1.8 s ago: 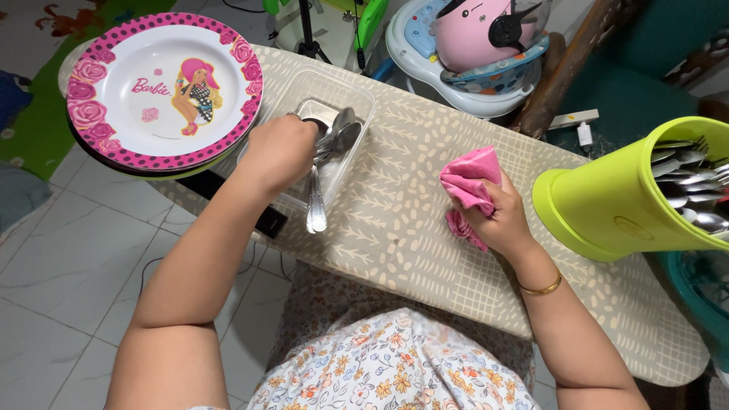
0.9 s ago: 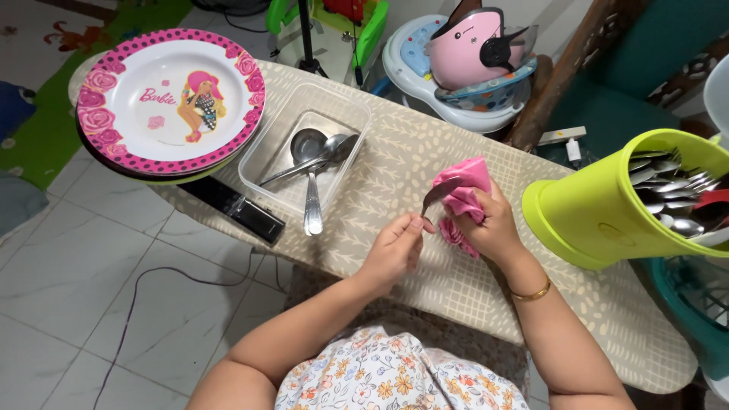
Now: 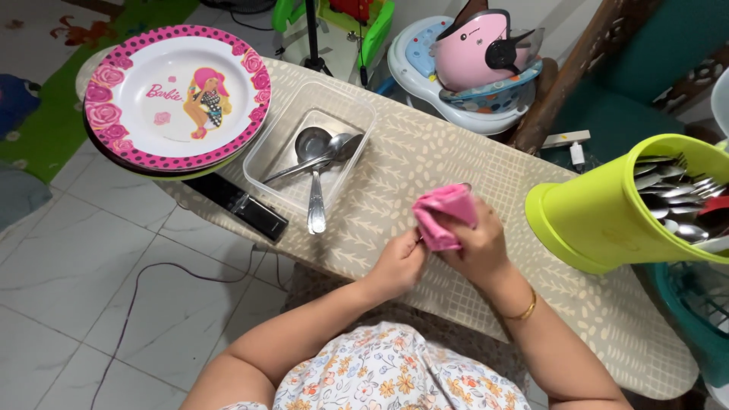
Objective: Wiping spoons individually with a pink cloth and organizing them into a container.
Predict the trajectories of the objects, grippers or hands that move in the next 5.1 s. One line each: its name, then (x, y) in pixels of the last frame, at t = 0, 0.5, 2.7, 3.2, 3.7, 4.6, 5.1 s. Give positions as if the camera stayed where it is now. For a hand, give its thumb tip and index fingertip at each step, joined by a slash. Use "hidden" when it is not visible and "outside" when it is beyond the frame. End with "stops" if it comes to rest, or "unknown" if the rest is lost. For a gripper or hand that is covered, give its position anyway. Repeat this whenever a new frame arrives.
pink cloth: (443, 213) (472, 192) (445, 208) (446, 212) (444, 205) (447, 196) (452, 199)
metal spoon: (418, 237) (430, 221) (413, 238) (413, 241) (411, 233) (421, 226) (423, 228)
left hand: (431, 239)/(444, 232) (428, 238)/(443, 230) (434, 240)/(430, 213) stops
right hand: (429, 230)/(431, 211) (451, 212)/(458, 189) unknown

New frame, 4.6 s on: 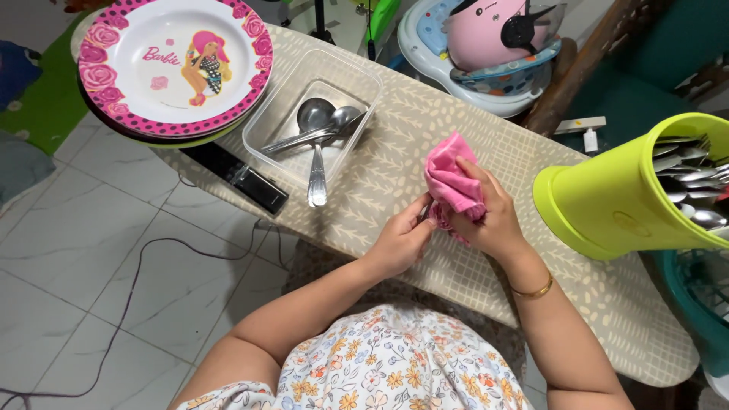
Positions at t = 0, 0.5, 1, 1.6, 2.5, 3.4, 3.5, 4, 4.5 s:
pink cloth: (453, 179) (458, 183) (458, 179) (460, 180) (459, 179) (490, 161) (468, 173) (464, 180) (467, 180)
metal spoon: (425, 211) (427, 213) (426, 211) (426, 212) (428, 212) (438, 203) stops
left hand: (434, 221)/(437, 189) (434, 224)/(436, 193) (435, 224)/(437, 191) (436, 224)/(436, 193) (436, 225)/(436, 193) (432, 222)/(446, 205) (432, 222)/(447, 205) (431, 223)/(445, 206) (432, 223)/(443, 211)
right hand: (451, 212)/(459, 160) (455, 210)/(465, 160) (453, 211)/(467, 162) (456, 209)/(469, 163) (456, 210)/(468, 164) (468, 190)/(469, 164) (460, 194)/(464, 169) (448, 213)/(451, 175) (451, 214)/(455, 179)

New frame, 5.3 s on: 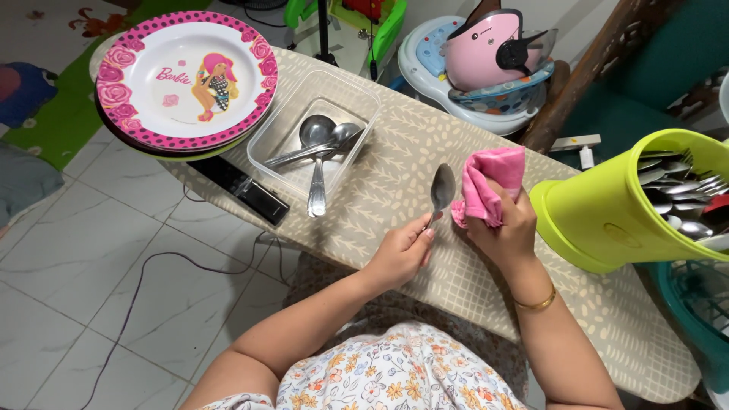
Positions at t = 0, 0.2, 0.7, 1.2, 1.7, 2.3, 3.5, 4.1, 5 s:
pink cloth: (489, 182) (485, 186) (481, 187) (480, 186) (481, 186) (503, 177) (479, 182) (474, 182) (461, 189)
right hand: (467, 204)/(473, 173) (463, 208)/(469, 176) (458, 211)/(468, 176) (461, 208)/(468, 177) (459, 208)/(466, 176) (466, 207)/(475, 176) (451, 213)/(460, 185) (450, 216)/(455, 192) (446, 223)/(448, 195)

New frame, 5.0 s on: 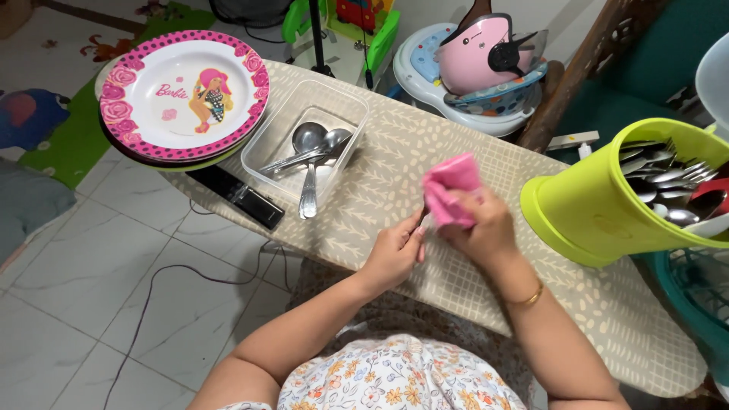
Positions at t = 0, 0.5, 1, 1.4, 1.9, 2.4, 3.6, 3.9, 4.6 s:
pink cloth: (451, 189) (446, 191) (460, 183) (460, 185) (452, 191) (469, 180) (436, 200) (441, 197) (435, 201)
metal spoon: (423, 213) (419, 219) (423, 210) (424, 212) (422, 214) (422, 211) (412, 230) (416, 227) (411, 231)

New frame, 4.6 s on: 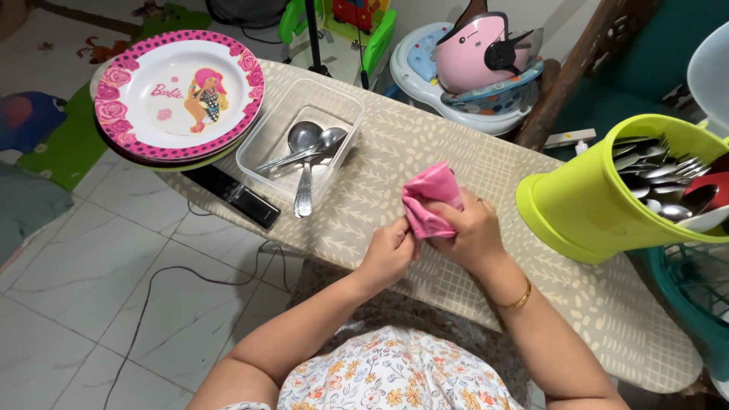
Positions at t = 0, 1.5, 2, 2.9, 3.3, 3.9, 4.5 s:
pink cloth: (431, 199) (459, 181) (432, 197) (430, 199) (432, 198) (433, 198) (451, 187)
metal spoon: (408, 230) (419, 210) (408, 228) (406, 229) (408, 229) (408, 227) (419, 213)
left hand: (416, 229)/(424, 222) (419, 228)/(424, 207) (417, 228)/(424, 220) (415, 228)/(424, 221) (416, 230)/(425, 218) (418, 228)/(426, 218) (419, 229)/(425, 206)

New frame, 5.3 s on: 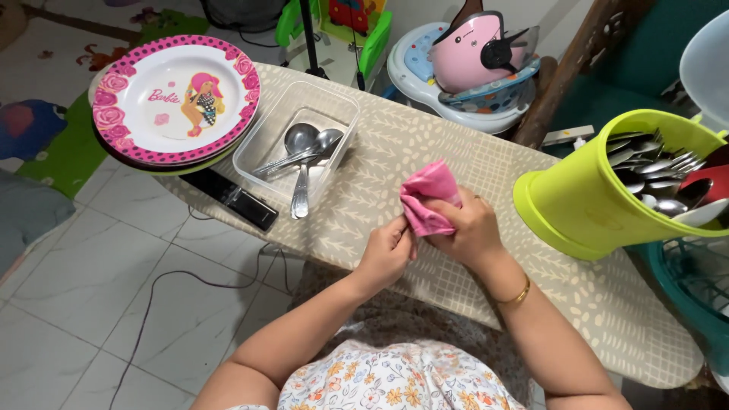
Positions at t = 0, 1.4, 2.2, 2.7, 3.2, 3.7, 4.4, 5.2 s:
pink cloth: (428, 197) (430, 198) (432, 198) (454, 180) (435, 194) (466, 175) (468, 175) (436, 193)
metal spoon: (406, 229) (407, 230) (408, 230) (418, 209) (410, 226) (419, 208) (419, 209) (413, 226)
right hand: (432, 219)/(430, 197) (432, 223)/(433, 199) (425, 228)/(429, 203) (439, 219)/(437, 187) (429, 222)/(425, 194) (442, 207)/(442, 175) (441, 205)/(442, 176) (429, 222)/(427, 191)

